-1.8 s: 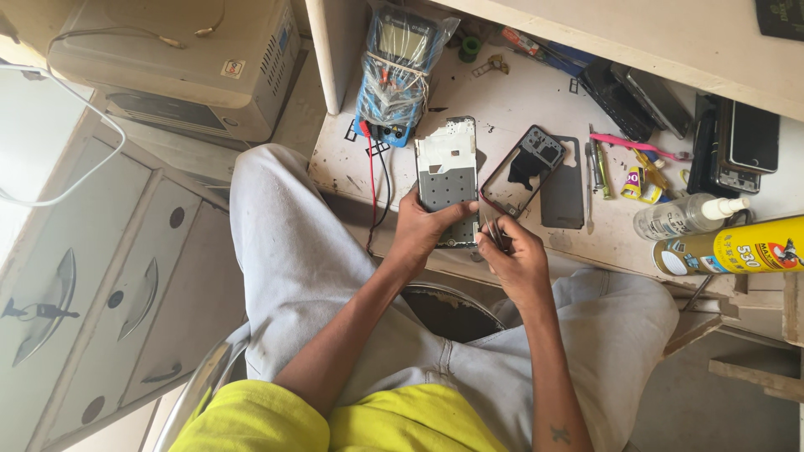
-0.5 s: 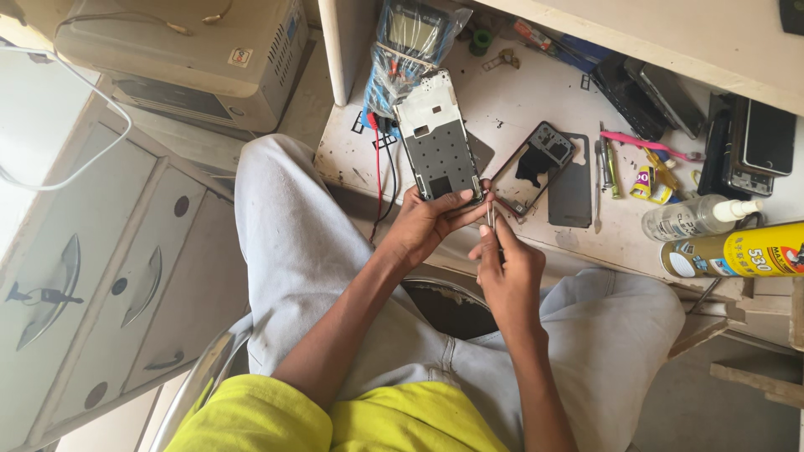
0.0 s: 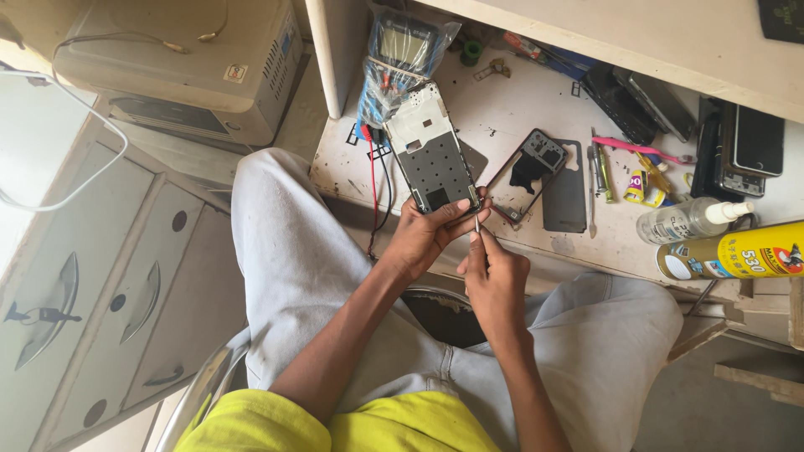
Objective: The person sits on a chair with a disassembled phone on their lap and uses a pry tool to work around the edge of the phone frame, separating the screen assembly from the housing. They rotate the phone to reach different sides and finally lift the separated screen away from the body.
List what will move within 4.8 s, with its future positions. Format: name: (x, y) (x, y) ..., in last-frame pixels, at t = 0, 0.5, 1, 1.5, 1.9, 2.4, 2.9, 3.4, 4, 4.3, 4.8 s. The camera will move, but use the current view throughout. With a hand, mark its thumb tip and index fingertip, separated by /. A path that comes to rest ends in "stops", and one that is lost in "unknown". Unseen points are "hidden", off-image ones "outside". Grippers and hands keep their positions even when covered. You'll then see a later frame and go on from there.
grey and silver phone midframe: (431, 153) (424, 155) (417, 158) (420, 164) (417, 167) (425, 158) (422, 154) (427, 160) (440, 168) (443, 169) (447, 167)
left hand: (462, 203)/(471, 193) (460, 204)/(469, 191) (457, 202)/(463, 189) (459, 206)/(465, 193) (453, 207)/(458, 197) (457, 206)/(463, 194) (455, 203)/(462, 193) (460, 208)/(462, 199) (463, 214)/(464, 212) stops
right hand: (471, 237)/(462, 228) (467, 235)/(460, 229) (461, 235)/(467, 211) (463, 232)/(462, 219) (486, 228)/(486, 214) (473, 232)/(475, 209) (470, 234)/(470, 216) (471, 236)/(472, 217) (475, 234)/(474, 226) (474, 234)/(472, 231) (475, 236)/(470, 251)

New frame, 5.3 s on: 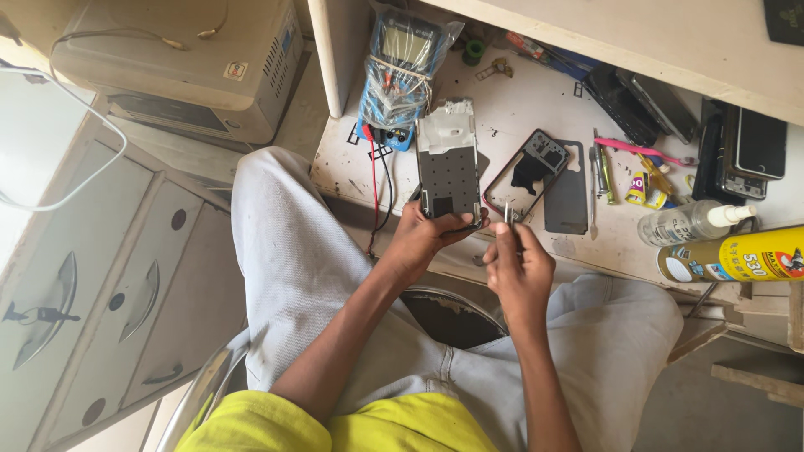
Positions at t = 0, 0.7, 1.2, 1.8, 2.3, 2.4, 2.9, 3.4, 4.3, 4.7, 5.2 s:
grey and silver phone midframe: (448, 166) (464, 168) (473, 171) (465, 171) (448, 170) (445, 171) (434, 175) (430, 171) (442, 167) (462, 178) (437, 164)
metal tweezers: (510, 231) (497, 225) (492, 220) (507, 223) (504, 250) (501, 247) (498, 225) (498, 210) (484, 218) (478, 215) (532, 223)
left hand: (466, 217)/(467, 207) (474, 227)/(476, 223) (472, 228)/(473, 228) (473, 228)/(474, 220) (461, 225)/(463, 212) (457, 223)/(458, 213) (447, 226)/(452, 215) (443, 219)/(449, 213) (455, 220)/(458, 215) (458, 229)/(463, 222) (450, 214)/(454, 206)
right hand: (502, 228)/(489, 231) (486, 222)/(492, 223) (483, 221)/(492, 217) (492, 220)/(488, 224) (514, 226)/(510, 235) (509, 223)/(506, 234) (491, 208)/(488, 214) (491, 194)/(484, 194) (467, 210)/(476, 208) (473, 216)/(482, 211) (525, 205)/(522, 213)

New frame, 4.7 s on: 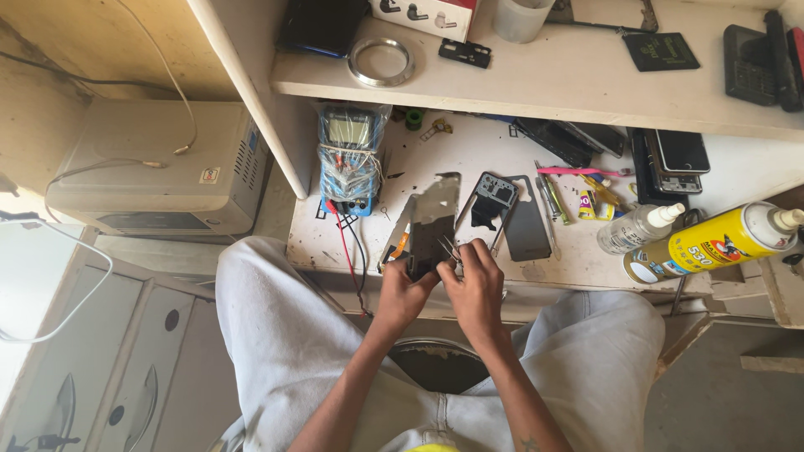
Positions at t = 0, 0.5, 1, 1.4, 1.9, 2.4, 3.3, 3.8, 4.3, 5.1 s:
grey and silver phone midframe: (433, 226) (407, 218) (417, 218) (432, 224) (429, 226) (441, 232) (431, 230) (425, 230) (401, 224) (386, 226)
metal tweezers: (455, 257) (505, 253) (459, 256) (451, 254) (482, 251) (462, 250) (455, 251) (480, 251) (517, 243) (539, 235)
left hand: (441, 273)/(445, 266) (429, 261)/(432, 254) (436, 267)/(438, 256) (441, 276)/(441, 273) (441, 273)/(443, 269) (441, 279)/(439, 273) (443, 277)/(447, 272) (438, 273)/(438, 268) (416, 263)/(424, 260) (382, 246)/(379, 227)
right hand: (451, 259)/(457, 253) (498, 239)/(497, 247) (446, 251)/(455, 251) (454, 257)/(460, 255) (473, 243)/(476, 241) (456, 249)/(465, 250) (456, 248)/(461, 246) (470, 240)/(477, 252) (512, 245)/(516, 244) (437, 250)/(437, 246)

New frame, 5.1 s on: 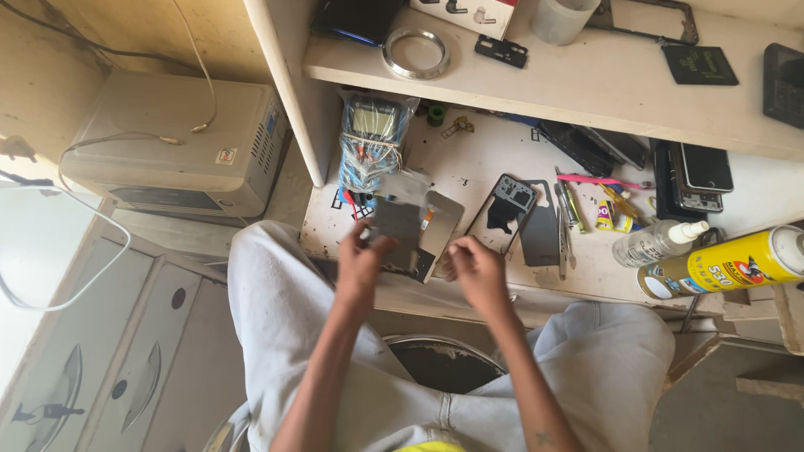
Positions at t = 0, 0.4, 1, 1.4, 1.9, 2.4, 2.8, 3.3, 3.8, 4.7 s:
grey and silver phone midframe: (397, 221) (381, 203) (440, 219) (444, 274) (439, 250) (444, 229) (436, 239) (449, 259) (423, 229) (431, 233)
cracked phone screen with orange flex cable: (433, 234) (430, 225) (488, 256) (486, 276) (474, 282) (458, 280) (479, 266) (485, 242) (427, 293) (427, 241)
left hand: (392, 241)/(391, 221) (376, 234)/(374, 209) (418, 247)/(424, 221) (434, 286)/(456, 261) (404, 229)/(408, 212) (425, 224)/(438, 218) (413, 222)/(425, 218) (423, 219)/(452, 226) (371, 211)/(405, 201) (389, 208)/(421, 196)
right hand: (446, 248)/(447, 245) (441, 262)/(441, 243) (547, 242)/(548, 231) (517, 243)/(510, 247) (508, 247)/(503, 252) (509, 248)/(503, 243) (535, 246)/(534, 241) (535, 245)/(535, 233) (489, 285)/(486, 270) (464, 268)/(458, 265)

